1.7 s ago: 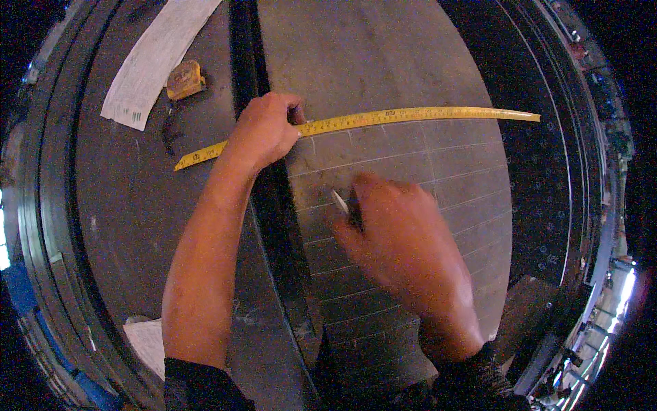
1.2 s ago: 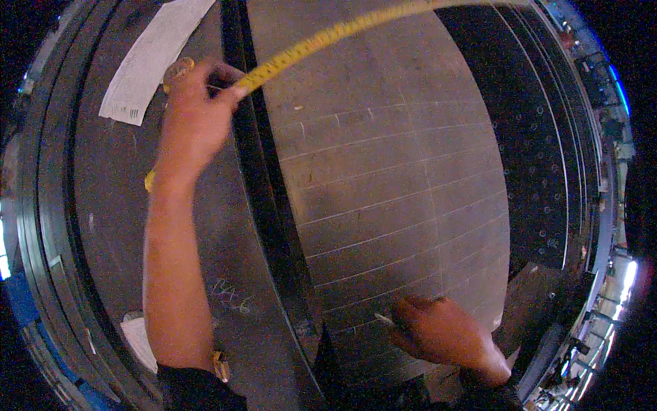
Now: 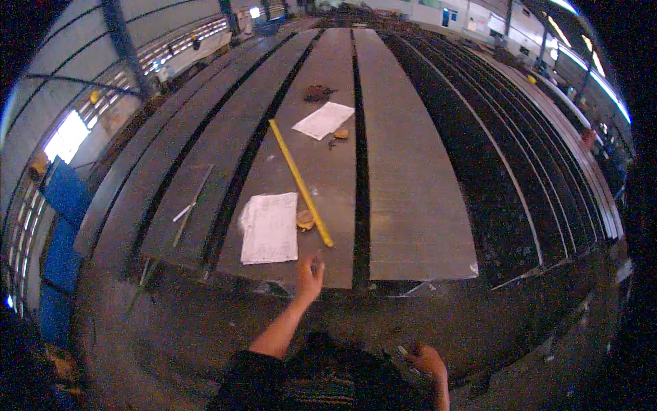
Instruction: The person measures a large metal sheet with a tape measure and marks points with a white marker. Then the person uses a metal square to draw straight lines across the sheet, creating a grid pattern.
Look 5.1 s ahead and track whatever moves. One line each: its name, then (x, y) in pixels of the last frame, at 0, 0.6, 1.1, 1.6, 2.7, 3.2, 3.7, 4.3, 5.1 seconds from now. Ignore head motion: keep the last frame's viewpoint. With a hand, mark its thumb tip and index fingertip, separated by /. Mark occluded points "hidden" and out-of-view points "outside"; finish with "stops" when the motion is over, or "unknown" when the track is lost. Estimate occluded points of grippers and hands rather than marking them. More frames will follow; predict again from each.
white chalk marker: (403, 350) (317, 242) (311, 191) (277, 203) hidden hidden hidden (283, 250) hidden
stack of white papers: (270, 228) (267, 225) (261, 170) (308, 156) stops
right hand: (405, 356)/(414, 354) (302, 248)/(321, 249) (300, 195)/(314, 191) (278, 203)/(283, 201) (323, 232)/(317, 208) (321, 216)/(318, 197) (264, 189)/(255, 191) (281, 248)/(288, 221) (292, 233)/(300, 207)

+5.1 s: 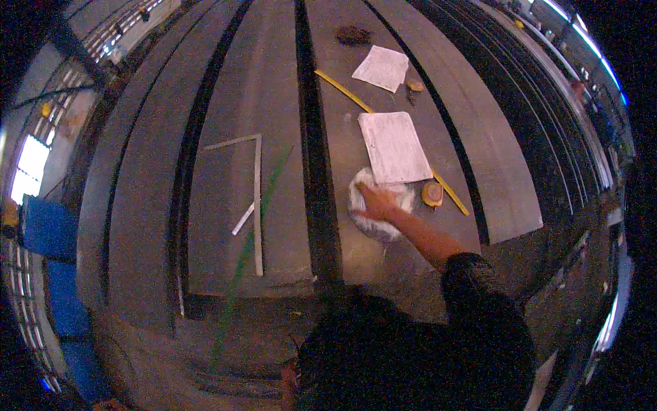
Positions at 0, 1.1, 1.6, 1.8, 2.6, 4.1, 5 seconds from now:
white chalk marker: hidden (383, 249) (372, 294) hidden hidden (528, 191) (568, 120)
L-shaped metal square: (258, 203) (281, 211) (286, 202) (286, 202) (286, 202) (286, 202) (486, 45)
right hand: (353, 217)/(356, 187) (391, 259)/(388, 257) (389, 317)/(389, 310) (394, 317)/(392, 320) (399, 278)/(399, 278) (532, 183)/(529, 185) (569, 115)/(564, 116)

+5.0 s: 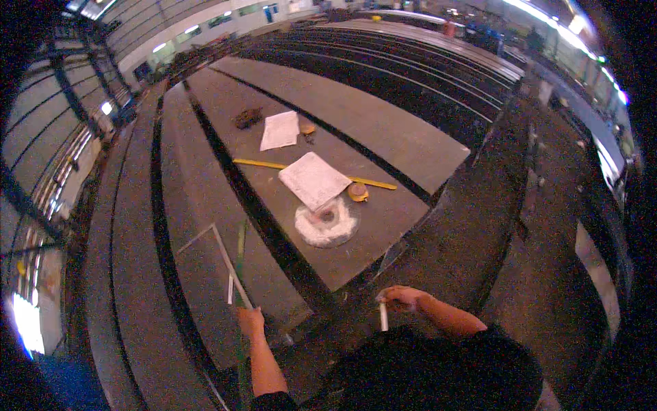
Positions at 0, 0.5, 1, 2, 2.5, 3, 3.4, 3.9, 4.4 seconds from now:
L-shaped metal square: (231, 267) (237, 260) (389, 187) (414, 154) (408, 134) (407, 137) stops
left hand: (261, 312)/(245, 313) (260, 291)/(256, 289) (423, 259)/(413, 250) (381, 136)/(377, 134) (370, 114)/(364, 112) (365, 113)/(359, 112) (361, 112)/(356, 111) (359, 113)/(353, 112) (370, 123)/(366, 122)
right hand: (384, 307)/(378, 307) (413, 326)/(411, 325) (430, 235)/(422, 233) (456, 184)/(456, 186) (446, 161)/(448, 156) (443, 157)/(443, 153) (441, 156)/(441, 151) (438, 156)/(439, 153) (453, 172)/(453, 168)

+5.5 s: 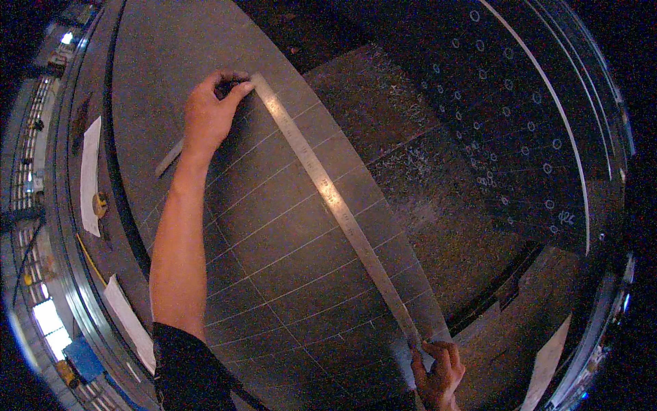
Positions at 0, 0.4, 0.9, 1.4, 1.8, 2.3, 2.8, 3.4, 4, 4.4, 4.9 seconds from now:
white chalk marker: hidden hidden hidden hidden hidden hidden hidden hidden hidden (445, 295) (373, 132)
L-shaped metal square: (333, 199) (332, 198) (330, 196) (328, 197) (332, 199) (327, 219) (316, 222) (328, 222) (328, 216) (359, 213) (369, 208)
left hand: (248, 84)/(241, 78) (250, 84)/(244, 77) (246, 82)/(240, 75) (244, 80)/(238, 74) (245, 82)/(236, 77) (257, 119)/(226, 74) unknown
right hand: (422, 353)/(430, 346) (422, 353)/(430, 346) (415, 354)/(425, 348) (417, 354)/(425, 348) (417, 351)/(426, 344) (408, 347)/(417, 337) (394, 342)/(406, 334) (397, 340)/(410, 332) (414, 345)/(433, 321) (450, 305)/(447, 285) (379, 140)/(385, 131)

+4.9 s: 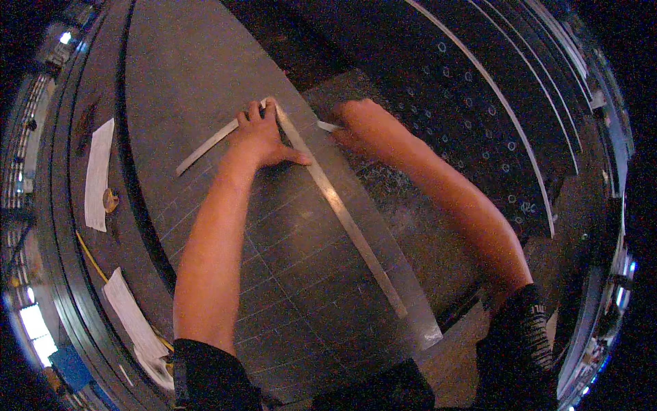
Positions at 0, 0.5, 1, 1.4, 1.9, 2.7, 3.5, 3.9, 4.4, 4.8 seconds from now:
white chalk marker: (327, 126) (284, 95) (325, 166) (383, 280) (393, 330) (313, 360) (296, 338) (296, 337) (295, 333) (288, 341)
L-shaped metal square: (332, 195) (338, 198) (332, 198) (324, 199) (301, 205) (224, 252) (220, 208) (214, 205) (210, 204) (205, 209)
left hand: (299, 165)/(264, 99) (305, 164)/(272, 97) (296, 150)/(254, 81) (277, 140)/(240, 72) (203, 102)/(195, 72) (147, 144)/(141, 135) (169, 99)/(162, 94) (155, 90)/(150, 86) (148, 89)/(142, 85) (145, 94)/(139, 91)
right hand: (332, 132)/(338, 125) (295, 107)/(297, 93) (341, 193)/(344, 175) (410, 324)/(401, 296) (409, 342)/(418, 319) (307, 374)/(318, 353) (295, 351)/(306, 333) (297, 350)/(303, 331) (296, 347)/(302, 329) (291, 353)/(296, 335)

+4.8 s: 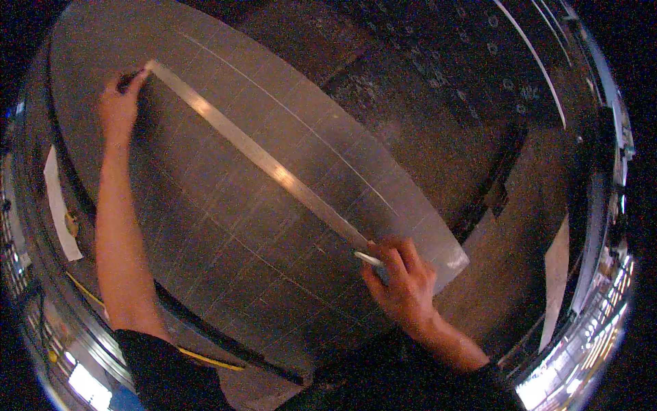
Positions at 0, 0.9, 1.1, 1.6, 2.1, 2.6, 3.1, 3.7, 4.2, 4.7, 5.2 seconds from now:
white chalk marker: (368, 259) (385, 249) (384, 249) (383, 247) (380, 248) (365, 250) (364, 244) (302, 116) (190, 44) (311, 140) (439, 259)
L-shaped metal square: (260, 157) (265, 136) (264, 137) (265, 136) (259, 138) (254, 149) (250, 146) (278, 144) (293, 136) (295, 138) (276, 151)
left hand: (144, 72)/(133, 73) (161, 64)/(152, 67) (162, 64)/(153, 66) (162, 66)/(153, 67) (170, 71)/(143, 64) (157, 74)/(134, 63) (159, 74)/(132, 60) (194, 82)/(150, 57) (209, 77)/(160, 47) (200, 70)/(155, 42) (145, 81)/(126, 62)
right hand: (371, 270)/(375, 249) (386, 258)/(388, 239) (386, 258)/(387, 239) (385, 258)/(387, 238) (380, 259)/(382, 239) (365, 259)/(374, 242) (363, 253)/(372, 240) (332, 124)/(321, 104) (201, 49)/(203, 41) (349, 175)/(344, 157) (456, 277)/(463, 249)

